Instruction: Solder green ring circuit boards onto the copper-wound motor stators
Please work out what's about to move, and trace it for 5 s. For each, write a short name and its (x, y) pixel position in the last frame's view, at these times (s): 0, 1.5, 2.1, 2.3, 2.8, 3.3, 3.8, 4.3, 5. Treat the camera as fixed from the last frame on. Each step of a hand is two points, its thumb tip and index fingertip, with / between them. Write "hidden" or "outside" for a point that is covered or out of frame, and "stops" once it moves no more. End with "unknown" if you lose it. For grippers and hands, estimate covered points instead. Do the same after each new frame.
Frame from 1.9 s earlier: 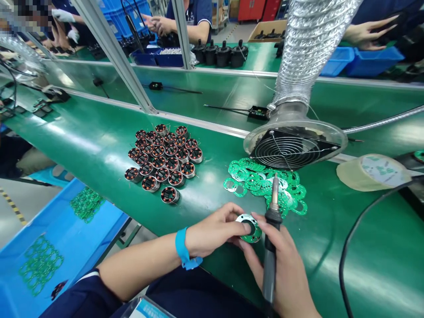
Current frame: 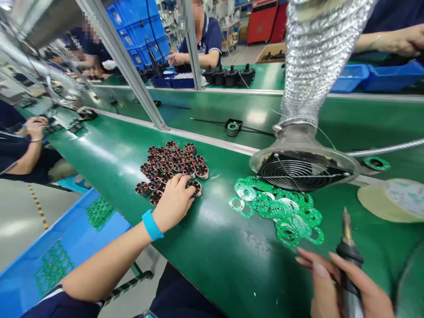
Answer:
soldering iron: (350, 269) (315, 312) (307, 307) (301, 310) (302, 309) (299, 307) (281, 274) (297, 274) (264, 265)
copper-wound stator: (195, 188) (238, 238) (237, 235) (237, 236) (238, 235) (240, 232) (240, 231) (242, 245) (242, 246)
green ring circuit board: hidden (260, 233) (260, 233) (260, 233) (260, 233) (260, 233) (260, 233) (264, 244) (249, 248)
left hand: (189, 198)/(193, 196) (240, 249)/(248, 231) (239, 245)/(247, 228) (239, 245)/(247, 228) (239, 243)/(248, 228) (236, 235)/(252, 228) (237, 234)/(251, 229) (250, 267)/(257, 242) (230, 240)/(243, 239)
right hand: (308, 260)/(316, 251) (294, 290)/(291, 284) (286, 284)/(285, 279) (282, 288)/(279, 281) (281, 289)/(280, 282) (280, 289)/(280, 283) (262, 261)/(260, 242) (268, 254)/(284, 240) (242, 254)/(247, 232)

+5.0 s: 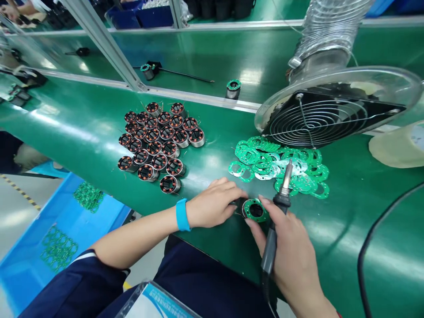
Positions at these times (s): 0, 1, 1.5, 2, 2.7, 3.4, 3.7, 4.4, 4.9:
soldering iron: (275, 225) (280, 229) (284, 241) (312, 267) (277, 232) (276, 240) (284, 243) (313, 266) (282, 230)
copper-wound stator: (250, 210) (254, 218) (255, 219) (255, 218) (255, 219) (257, 215) stops
left hand: (233, 205)/(246, 202) (245, 208)/(244, 210) (249, 209)/(248, 212) (239, 208)/(241, 210) (244, 213)/(244, 210) (248, 207)/(252, 211) (244, 207)/(248, 211) (242, 207)/(244, 211) (243, 211)/(246, 209)
right hand: (249, 217)/(253, 196) (256, 225)/(255, 201) (262, 229)/(255, 211) (310, 272)/(290, 249) (256, 223)/(253, 201) (252, 225)/(252, 210) (265, 228)/(263, 211) (302, 260)/(294, 246) (263, 221)/(257, 197)

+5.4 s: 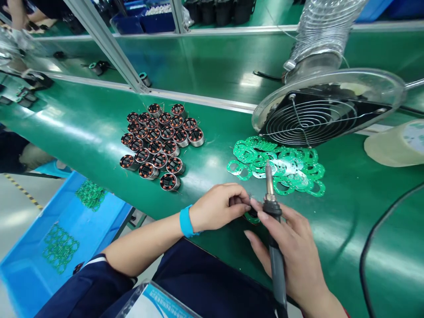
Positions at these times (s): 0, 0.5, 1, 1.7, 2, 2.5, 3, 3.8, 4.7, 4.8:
soldering iron: (274, 237) (306, 252) (302, 264) (278, 222) (273, 223) (287, 237) (310, 251) (306, 232) (281, 242) (280, 236)
copper-wound stator: (254, 214) (251, 212) (252, 212) (250, 212) (248, 214) (252, 226) (269, 232) (261, 216) (241, 218) (246, 213)
green ring circuit board: (254, 213) (253, 210) (254, 210) (254, 211) (251, 213) (255, 226) (275, 237) (263, 234) (247, 229) (248, 225)
left hand: (247, 207)/(248, 209) (241, 204)/(240, 204) (239, 204)/(240, 205) (240, 201)/(241, 202) (249, 212)/(247, 208) (258, 216)/(257, 227) (263, 225)/(272, 201) (246, 218)/(267, 189) (241, 226)/(250, 207) (237, 215)/(250, 199)
right hand: (251, 223)/(251, 205) (285, 245)/(284, 224) (288, 257)/(280, 241) (255, 220)/(251, 195) (248, 219)/(251, 196) (251, 228)/(264, 207) (259, 234)/(320, 230) (274, 219)/(280, 202) (266, 229)/(255, 222) (265, 225)/(256, 214)

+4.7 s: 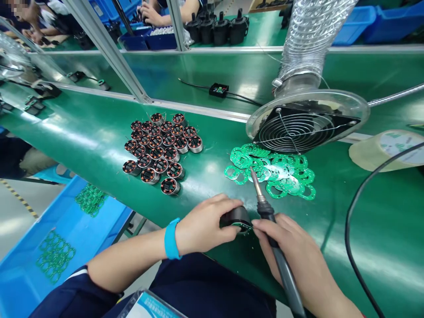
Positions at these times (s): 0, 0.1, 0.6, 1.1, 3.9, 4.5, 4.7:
soldering iron: (274, 240) (273, 235) (283, 227) (276, 236) (357, 217) (253, 209) (270, 223)
copper-wound stator: (237, 217) (241, 212) (243, 215) (250, 229) (209, 84) stops
green ring circuit board: (241, 227) (242, 222) (247, 225) (252, 229) (209, 80) stops
copper-wound stator: (195, 144) (195, 144) (195, 144) (195, 144) (203, 157) (225, 198) (222, 199)
green ring circuit board: hidden hidden hidden hidden (232, 170) (232, 170) (248, 189)
left hand: (238, 228)/(246, 210) (234, 216)/(246, 201) (242, 227)/(246, 203) (255, 230)/(253, 219) (211, 165)/(206, 163) (223, 211)/(228, 191) (225, 210)/(229, 193)
right hand: (260, 229)/(250, 222) (259, 225)/(251, 215) (258, 222)/(263, 202) (245, 235)/(259, 212) (316, 209)/(321, 191) (250, 204)/(239, 192) (260, 216)/(255, 203)

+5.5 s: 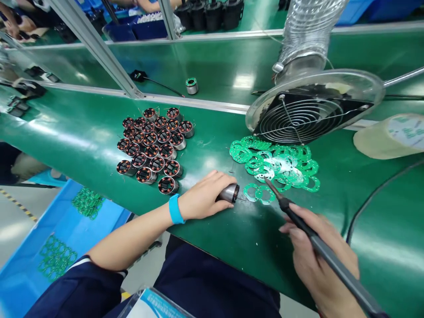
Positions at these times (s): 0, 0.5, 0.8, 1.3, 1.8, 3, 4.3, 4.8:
soldering iron: (306, 231) (301, 235) (296, 242) (294, 242) (294, 243) (269, 208) (256, 216) (264, 217)
copper-wound stator: (229, 193) (233, 190) (233, 190) (233, 190) (233, 191) (234, 201) stops
green ring circuit board: (252, 192) (252, 192) (252, 192) (252, 192) (252, 192) (245, 197) (238, 201) (240, 200)
left hand: (231, 203)/(237, 188) (232, 198)/(241, 184) (232, 197)/(241, 184) (233, 197)/(240, 183) (232, 198)/(241, 184) (234, 212)/(238, 195) (237, 195)/(233, 196) (228, 191)/(228, 191)
right hand: (287, 223)/(284, 205) (290, 225)/(283, 220) (280, 232)/(276, 228) (280, 233)/(276, 227) (278, 234)/(274, 228) (246, 202)/(250, 184) (241, 206)/(234, 188) unknown

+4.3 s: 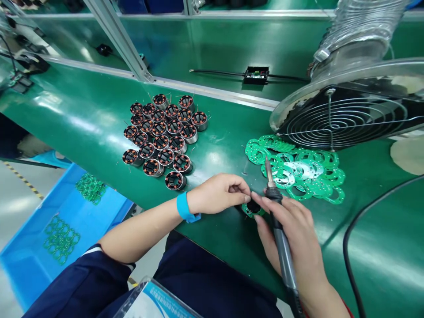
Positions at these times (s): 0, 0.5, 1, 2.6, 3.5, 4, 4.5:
soldering iron: (278, 228) (288, 231) (299, 234) hidden (282, 242) hidden hidden
left hand: (253, 199)/(248, 200) (242, 193)/(243, 194) (243, 193)/(243, 194) (239, 200)/(241, 202) (248, 202)/(247, 204) (241, 201)/(243, 203) (240, 202)/(242, 204)

